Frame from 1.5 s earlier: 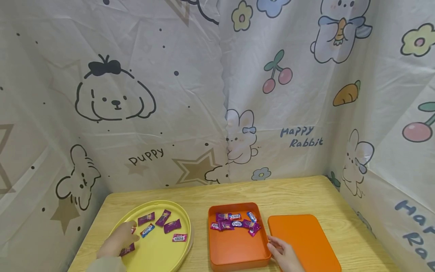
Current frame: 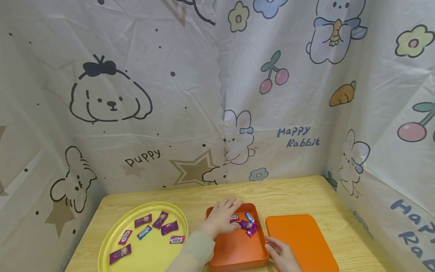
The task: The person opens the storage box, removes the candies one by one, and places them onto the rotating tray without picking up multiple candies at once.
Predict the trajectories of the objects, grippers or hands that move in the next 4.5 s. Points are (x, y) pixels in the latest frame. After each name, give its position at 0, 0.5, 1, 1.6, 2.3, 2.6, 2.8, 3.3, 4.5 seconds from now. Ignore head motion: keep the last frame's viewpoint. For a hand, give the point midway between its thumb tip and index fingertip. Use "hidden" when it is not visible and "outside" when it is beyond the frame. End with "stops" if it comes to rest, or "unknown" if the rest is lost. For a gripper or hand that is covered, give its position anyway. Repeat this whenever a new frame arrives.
bunch of purple and blue candies: (246, 225) (246, 225) (249, 225) (251, 226) (251, 224) (253, 224) (254, 222) (244, 214) (166, 222)
left hand: (236, 210) (245, 221) (244, 224) (246, 224) (246, 224) (247, 221) (248, 220) (239, 211) (169, 220)

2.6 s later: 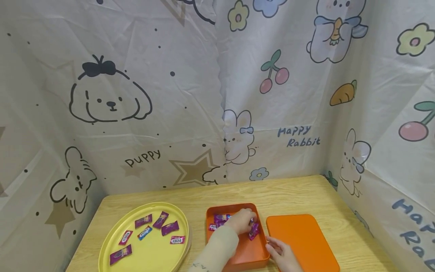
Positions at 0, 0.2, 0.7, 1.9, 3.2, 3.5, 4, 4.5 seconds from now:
bunch of purple and blue candies: (254, 224) (254, 223) (244, 214) (167, 222) (157, 236) (153, 239) stops
left hand: (247, 222) (248, 220) (240, 211) (169, 220) (158, 233) (156, 220) (161, 204) (194, 198)

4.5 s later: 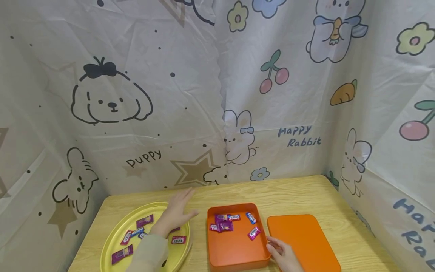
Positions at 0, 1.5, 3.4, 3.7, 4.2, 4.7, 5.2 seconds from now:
pink wrapped candy: (254, 233) (255, 233) hidden hidden (246, 221) (224, 216) (184, 220)
left hand: (194, 198) (250, 227) unknown

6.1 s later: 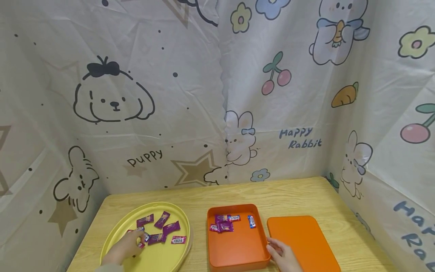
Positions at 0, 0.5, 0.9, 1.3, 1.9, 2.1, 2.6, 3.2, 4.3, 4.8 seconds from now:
pink wrapped candy: (140, 243) (139, 250) (138, 253) stops
left hand: (140, 242) (137, 246) (137, 247) (137, 248) (151, 224) (164, 214) (204, 207) (229, 218) unknown

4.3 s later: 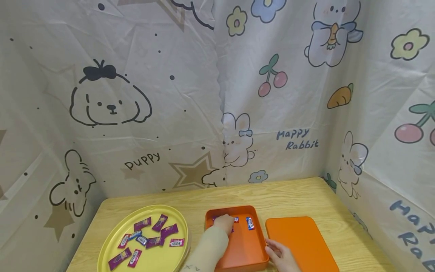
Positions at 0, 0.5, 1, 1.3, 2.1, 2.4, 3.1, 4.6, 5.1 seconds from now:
purple wrapped candy: hidden hidden (232, 228) (234, 224) (211, 223) (194, 229) (162, 246) (162, 251) (158, 253)

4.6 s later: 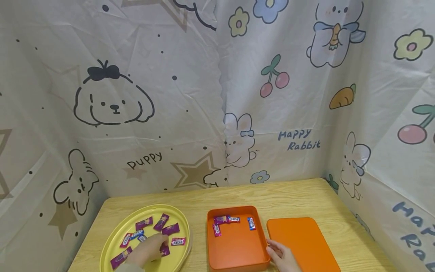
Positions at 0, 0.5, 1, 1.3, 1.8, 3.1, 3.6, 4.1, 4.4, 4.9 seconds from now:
blue and white wrapped candy: (251, 224) (251, 224) (251, 224) (251, 224) (251, 224) hidden hidden hidden (239, 215) (209, 217)
left hand: (161, 247) (185, 220) (227, 219) (238, 223) (246, 225) unknown

